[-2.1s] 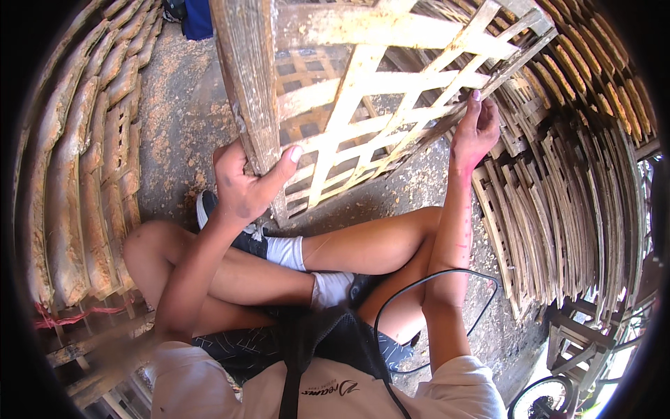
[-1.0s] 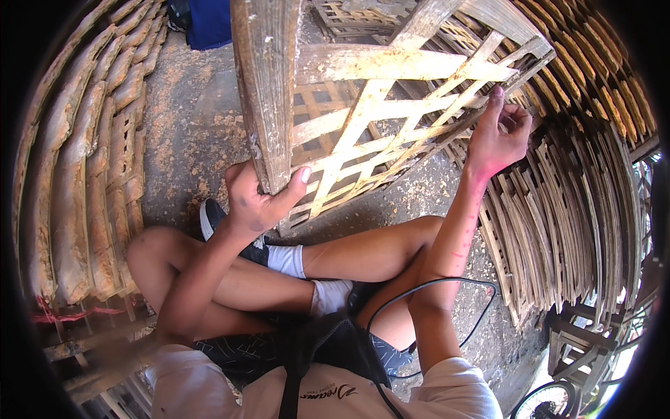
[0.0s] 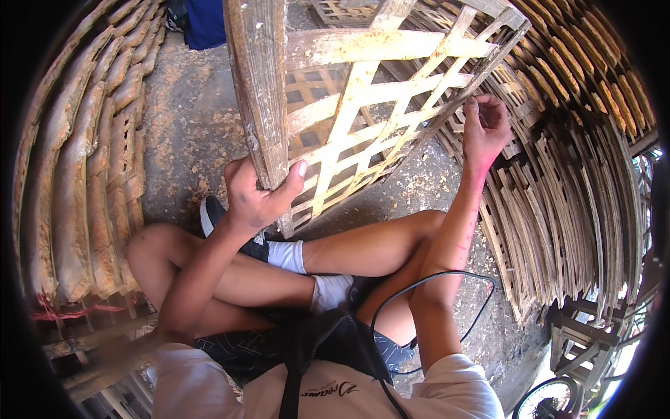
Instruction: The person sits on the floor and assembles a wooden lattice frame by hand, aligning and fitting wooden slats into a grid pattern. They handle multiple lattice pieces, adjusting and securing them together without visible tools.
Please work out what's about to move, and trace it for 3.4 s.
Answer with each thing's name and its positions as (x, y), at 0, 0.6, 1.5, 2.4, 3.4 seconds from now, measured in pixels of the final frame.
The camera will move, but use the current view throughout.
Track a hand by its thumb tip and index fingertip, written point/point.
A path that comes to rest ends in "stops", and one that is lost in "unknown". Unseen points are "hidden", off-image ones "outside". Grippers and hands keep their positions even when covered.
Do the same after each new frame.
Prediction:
wooden lattice frame with woven slats: (375, 107) (381, 108) (411, 126) (426, 141) (424, 150)
left hand: (303, 166)/(289, 161) (303, 175)/(293, 159) (313, 192)/(307, 176) (332, 214)/(320, 204) (321, 202)/(316, 184)
right hand: (471, 98)/(476, 99) (494, 76)/(502, 72) (552, 108)/(557, 107) (542, 112)/(550, 107) (555, 128)/(559, 128)

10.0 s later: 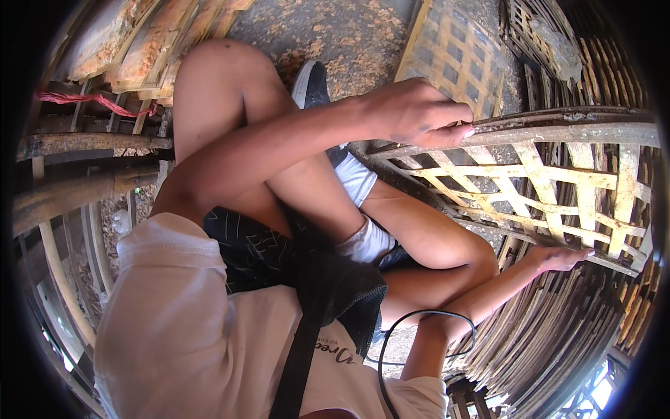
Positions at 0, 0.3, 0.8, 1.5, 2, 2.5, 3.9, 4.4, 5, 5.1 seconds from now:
wooden lattice frame with woven slats: (523, 184) (526, 186) (528, 184) (535, 184) (534, 184) (534, 179) (543, 181) (539, 180) stops
left hand: (465, 136)/(455, 127) (471, 135)/(457, 125) (467, 133)/(476, 122) (498, 125)/(478, 115) (543, 118)/(522, 112) (522, 113)/(521, 102) (484, 147)/(511, 110) (468, 134)/(479, 110) (427, 137)/(416, 128) (439, 126)/(432, 112)

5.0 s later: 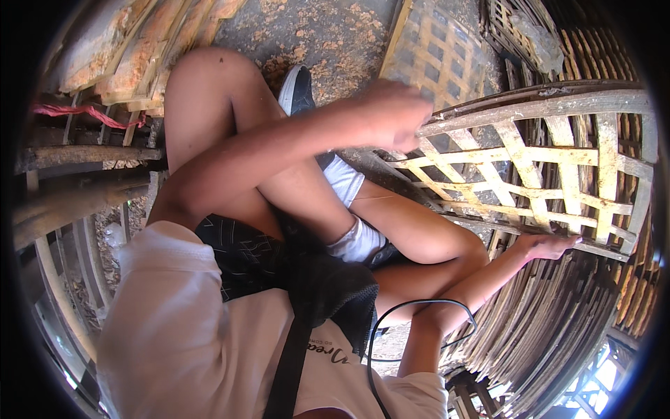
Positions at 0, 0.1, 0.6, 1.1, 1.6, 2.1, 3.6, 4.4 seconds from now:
left hand: (412, 135)/(400, 127) (423, 124)/(416, 111) (442, 118)/(444, 103) (436, 115)/(437, 108) (420, 124)/(416, 106) (438, 113)/(439, 105) (421, 118)/(410, 109) (398, 126)/(403, 117)

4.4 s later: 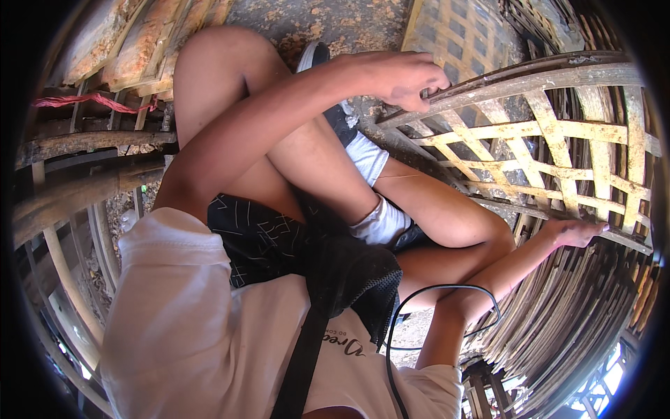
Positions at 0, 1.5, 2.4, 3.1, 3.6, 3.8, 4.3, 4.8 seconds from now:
left hand: (422, 102)/(428, 93) (434, 94)/(420, 87) (464, 89)/(464, 81) (522, 77)/(514, 66) (565, 72)/(570, 58) (560, 69)/(569, 56) (571, 72)/(583, 68) (575, 74)/(581, 68)
right hand: (606, 222)/(598, 220) (606, 228)/(598, 219) (606, 227)/(597, 219) (604, 230)/(599, 222) stops

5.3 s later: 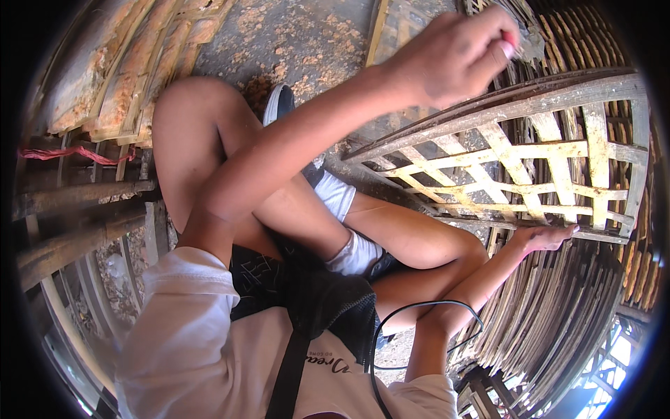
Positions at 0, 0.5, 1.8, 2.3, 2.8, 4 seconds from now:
wooden lattice frame with woven slats: (515, 168) (521, 172) (523, 198) (524, 204) (525, 204) (527, 209)
left hand: (511, 56)/(504, 45) (465, 48)/(463, 35) (545, 164)/(540, 144) (561, 180)/(536, 158) (572, 177)/(528, 148) (547, 183)/(512, 157)

